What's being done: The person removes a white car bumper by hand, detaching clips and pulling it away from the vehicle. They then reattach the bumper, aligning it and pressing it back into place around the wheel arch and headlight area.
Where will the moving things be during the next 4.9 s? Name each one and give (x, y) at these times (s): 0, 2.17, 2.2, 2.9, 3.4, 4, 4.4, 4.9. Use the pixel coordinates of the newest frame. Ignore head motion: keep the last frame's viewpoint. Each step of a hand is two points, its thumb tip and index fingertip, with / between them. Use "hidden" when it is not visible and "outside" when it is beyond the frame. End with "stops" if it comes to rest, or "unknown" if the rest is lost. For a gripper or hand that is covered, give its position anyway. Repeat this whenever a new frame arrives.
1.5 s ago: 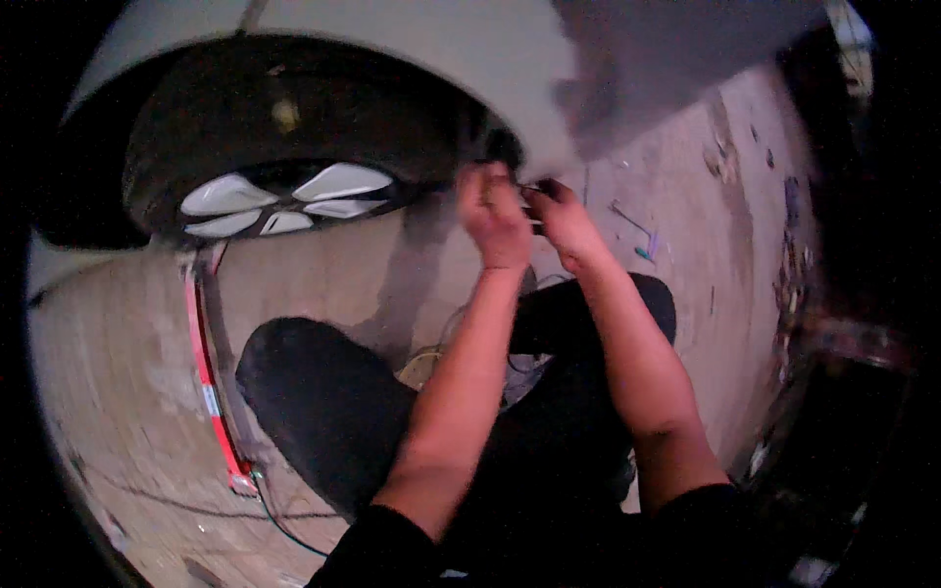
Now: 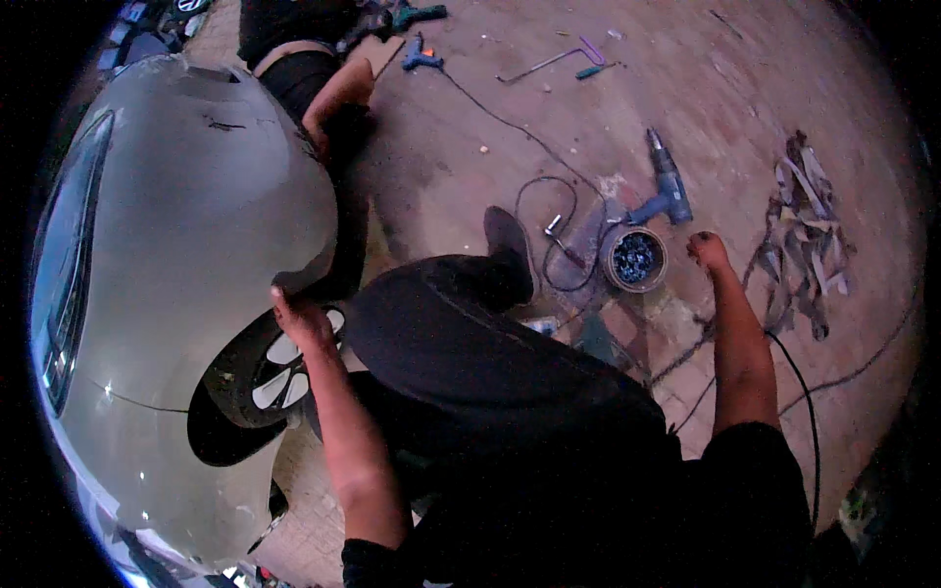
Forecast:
white car front bumper: (213, 228) (165, 192) (164, 192) (233, 221) (204, 234) (200, 233) (206, 220) (203, 209)
left hand: (272, 291)/(287, 275) (312, 259)/(305, 259) (312, 259)/(305, 259) (316, 263)/(317, 260) (301, 283)/(306, 287) (298, 286)/(297, 292) (359, 286)/(348, 272) (324, 203)/(309, 156)
right hand: (688, 233)/(687, 241) (292, 250)/(274, 200) (291, 249)/(274, 199) (296, 229)/(298, 189) (320, 199)/(323, 187) (408, 376)/(408, 352) (393, 364)/(392, 342) (348, 363)/(353, 348)

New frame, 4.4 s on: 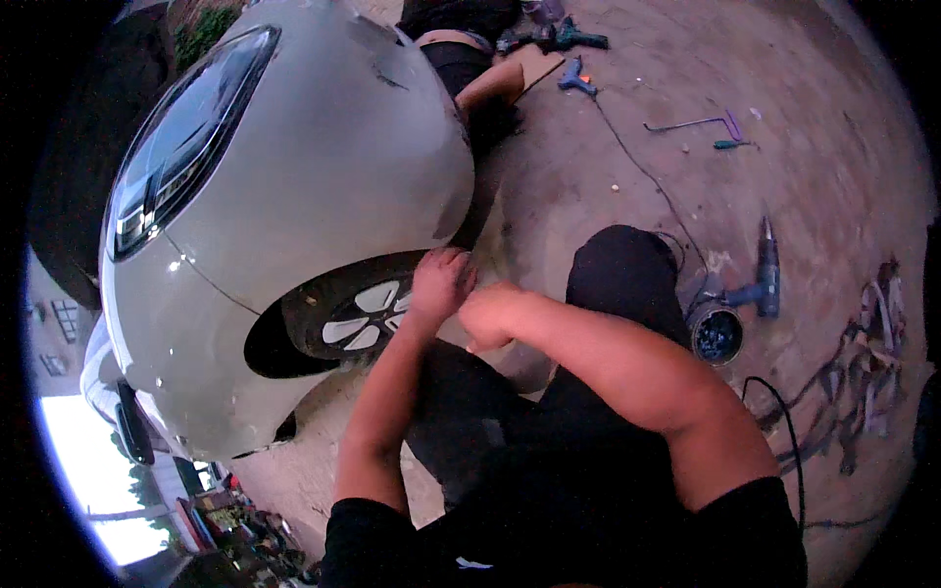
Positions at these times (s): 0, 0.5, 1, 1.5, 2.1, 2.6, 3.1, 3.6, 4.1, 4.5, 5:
white car front bumper: (346, 154) (342, 147) (317, 166) (330, 160) (338, 154) (337, 155) (328, 161) (326, 168) stops
left hand: (470, 268)/(464, 253) (463, 182)/(462, 136) (455, 236)/(465, 210) (419, 248)/(440, 213) (295, 100)/(257, 54) (402, 192)/(390, 134) (318, 253)/(277, 206) (323, 285)/(260, 277) (304, 280)/(239, 271) (311, 278)/(245, 263) (301, 147)/(251, 104)
right hand: (478, 350)/(484, 330) (441, 332)/(449, 321) (441, 321)/(449, 311) (442, 368)/(449, 351) (448, 359)/(456, 341) (455, 337)/(464, 317) (465, 332)/(478, 310) (477, 334)/(478, 306) (475, 340)/(475, 312) (471, 339)/(477, 315) (468, 338)/(473, 314)

